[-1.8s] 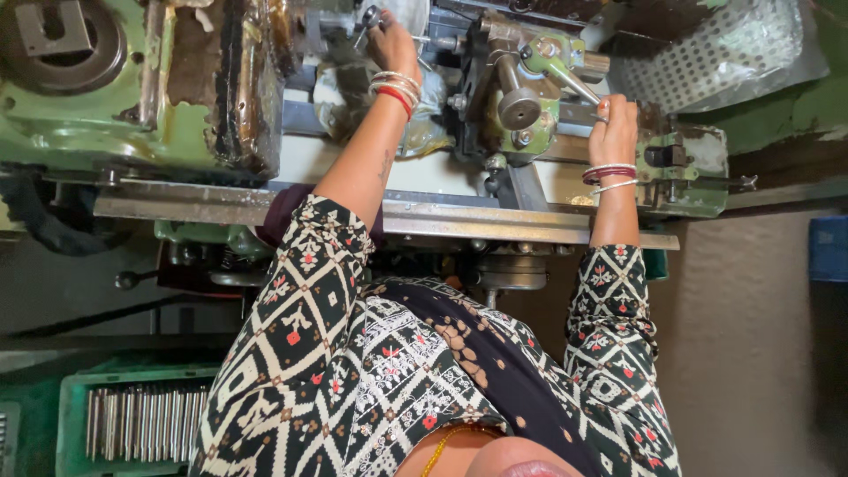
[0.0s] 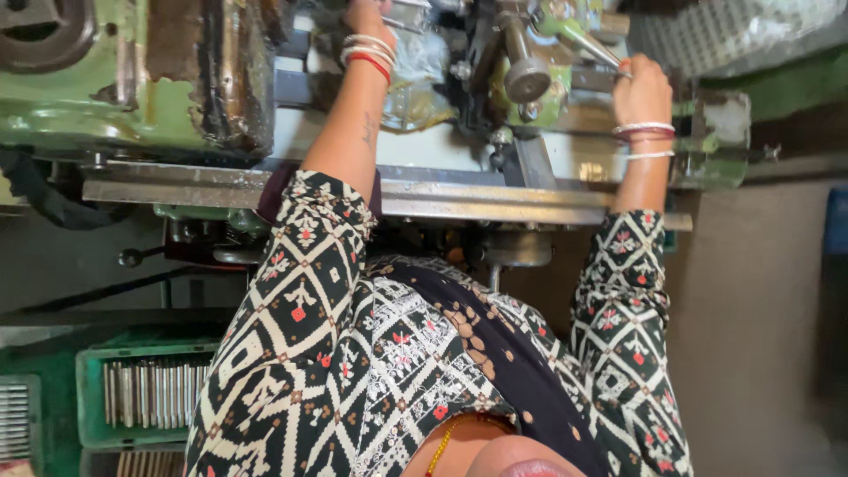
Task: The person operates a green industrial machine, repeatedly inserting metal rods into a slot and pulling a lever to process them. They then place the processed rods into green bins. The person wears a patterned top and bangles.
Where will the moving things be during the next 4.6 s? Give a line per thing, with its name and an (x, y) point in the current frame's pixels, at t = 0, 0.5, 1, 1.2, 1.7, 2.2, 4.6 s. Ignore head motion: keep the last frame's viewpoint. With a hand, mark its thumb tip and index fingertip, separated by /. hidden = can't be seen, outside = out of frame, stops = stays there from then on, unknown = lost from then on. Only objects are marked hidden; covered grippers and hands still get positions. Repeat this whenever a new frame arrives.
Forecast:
steel lever with black ball knob: (592, 48) (578, 64) (592, 53) stops
right hand: (621, 77)/(618, 69) (604, 103)/(609, 87) (760, 191)/(785, 171) (614, 201)/(621, 195) (527, 239)/(528, 228) (282, 251)/(290, 260) (275, 267)/(283, 269)

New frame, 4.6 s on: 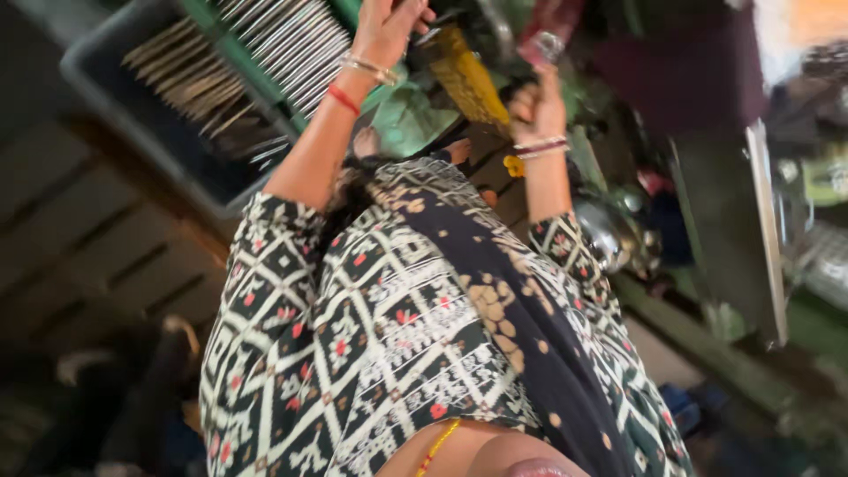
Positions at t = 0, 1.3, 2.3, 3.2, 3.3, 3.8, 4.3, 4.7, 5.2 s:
steel rod: hidden (511, 36) outside outside outside (805, 16) (837, 44) outside outside
small metal clamp ring with pin: (547, 45) (520, 41) outside outside outside (811, 14) outside outside outside
right hand: (547, 48)/(543, 58) (539, 25)/(523, 50) (587, 134)/(576, 141) (567, 149)/(555, 154) (559, 153)/(548, 157) (794, 192)/(793, 191) outside outside outside

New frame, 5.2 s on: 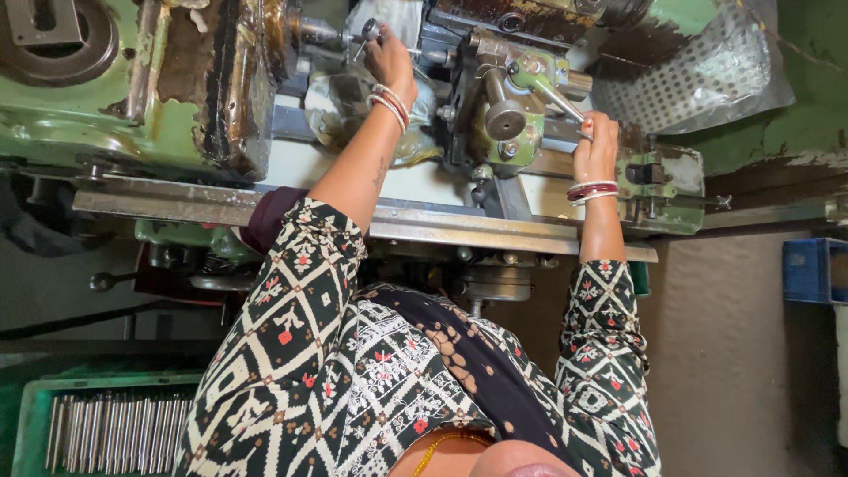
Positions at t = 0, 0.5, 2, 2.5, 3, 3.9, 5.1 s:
steel rod: (408, 50) (408, 50) hidden hidden hidden (139, 390) hidden
small metal clamp ring with pin: (346, 38) (346, 38) hidden hidden hidden (243, 299) (347, 241)
right hand: (591, 124)/(585, 114) (588, 120)/(583, 114) (576, 136)/(579, 127) (700, 254)/(702, 248) (544, 273)/(552, 270) (236, 301)/(241, 312) (358, 232)/(356, 240)

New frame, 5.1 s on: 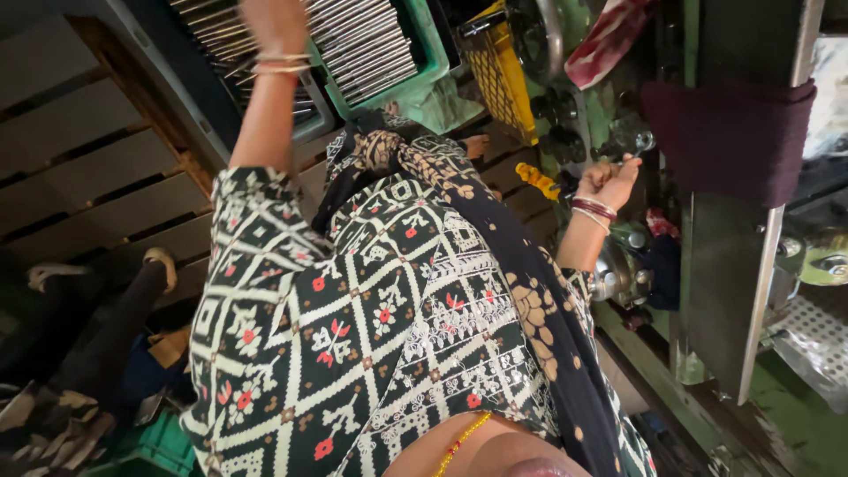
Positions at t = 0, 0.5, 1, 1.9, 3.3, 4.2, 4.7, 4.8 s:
steel rod: hidden hidden hidden hidden outside (609, 94) outside outside
small metal clamp ring with pin: (643, 142) (638, 134) (603, 56) hidden outside (609, 94) (785, 89) (819, 88)
right hand: (651, 145)/(636, 145) (646, 146)/(631, 145) (607, 60)/(593, 66) (564, 45)/(553, 67) (627, 111)/(609, 117) (694, 250)/(682, 249) outside outside

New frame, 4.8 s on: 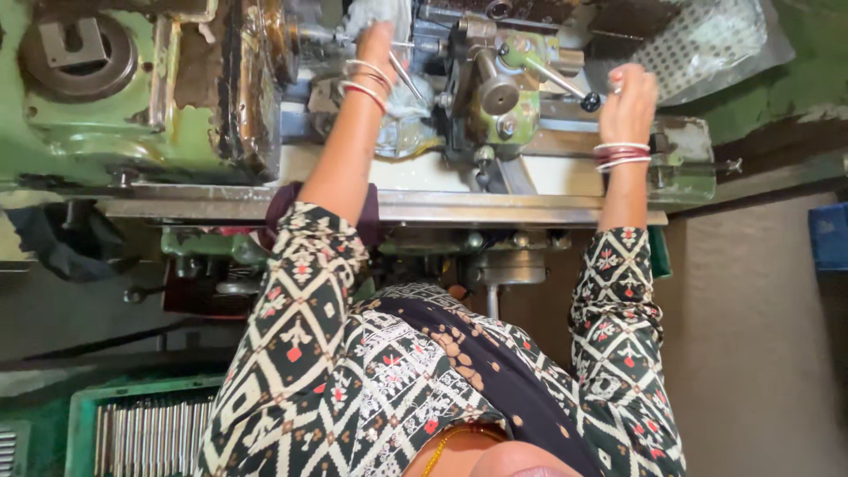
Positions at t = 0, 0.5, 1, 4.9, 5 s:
steel rod: (404, 78) (361, 36) (352, 35) hidden hidden
small metal clamp ring with pin: (313, 150) (368, 24) (358, 21) hidden hidden
left hand: outside/(393, 8) outside/(376, 12) outside/(363, 6) unknown
right hand: (619, 77)/(614, 71) (586, 81)/(584, 77) (584, 78)/(582, 79) (598, 234)/(612, 221) (600, 249)/(604, 242)

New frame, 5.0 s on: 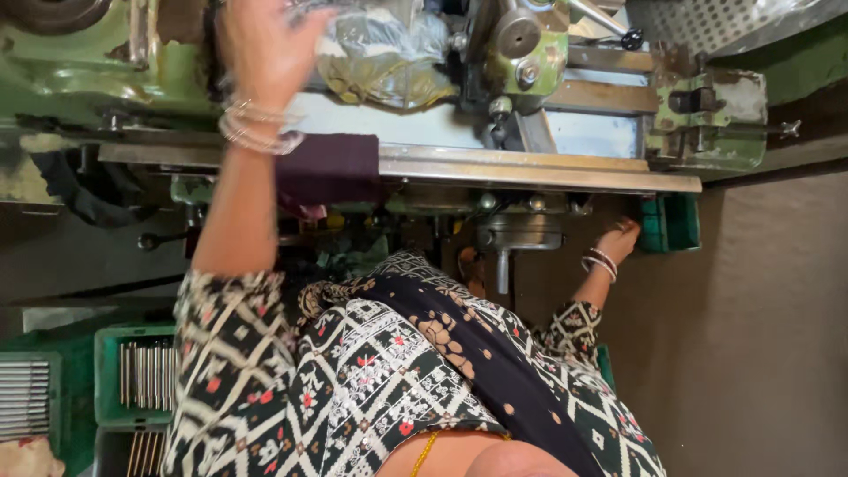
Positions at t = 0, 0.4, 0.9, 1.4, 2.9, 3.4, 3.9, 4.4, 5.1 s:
steel rod: hidden (184, 239) (190, 332) (171, 347) hidden hidden hidden hidden hidden
steel rod: hidden hidden hidden hidden hidden hidden (262, 294) (284, 261) (303, 262)
small metal clamp ring with pin: hidden hidden (231, 282) (212, 300) (354, 190) (307, 243) (265, 261) (297, 224) (304, 261)
left hand: (290, 24)/(264, 15) (184, 233)/(172, 237) (231, 289)/(204, 279) (220, 307)/(188, 296) (208, 427)/(210, 420) (97, 453)/(92, 449) (269, 263)/(269, 244) (303, 229)/(308, 218) (318, 251)/(299, 259)
right hand: (622, 212)/(627, 205) (375, 246)/(378, 244) (226, 262)/(244, 273) (220, 293)/(230, 304) (359, 190)/(360, 199) (305, 237)/(308, 249) (277, 256)/(272, 266) (310, 239)/(314, 231) (307, 247)/(326, 278)

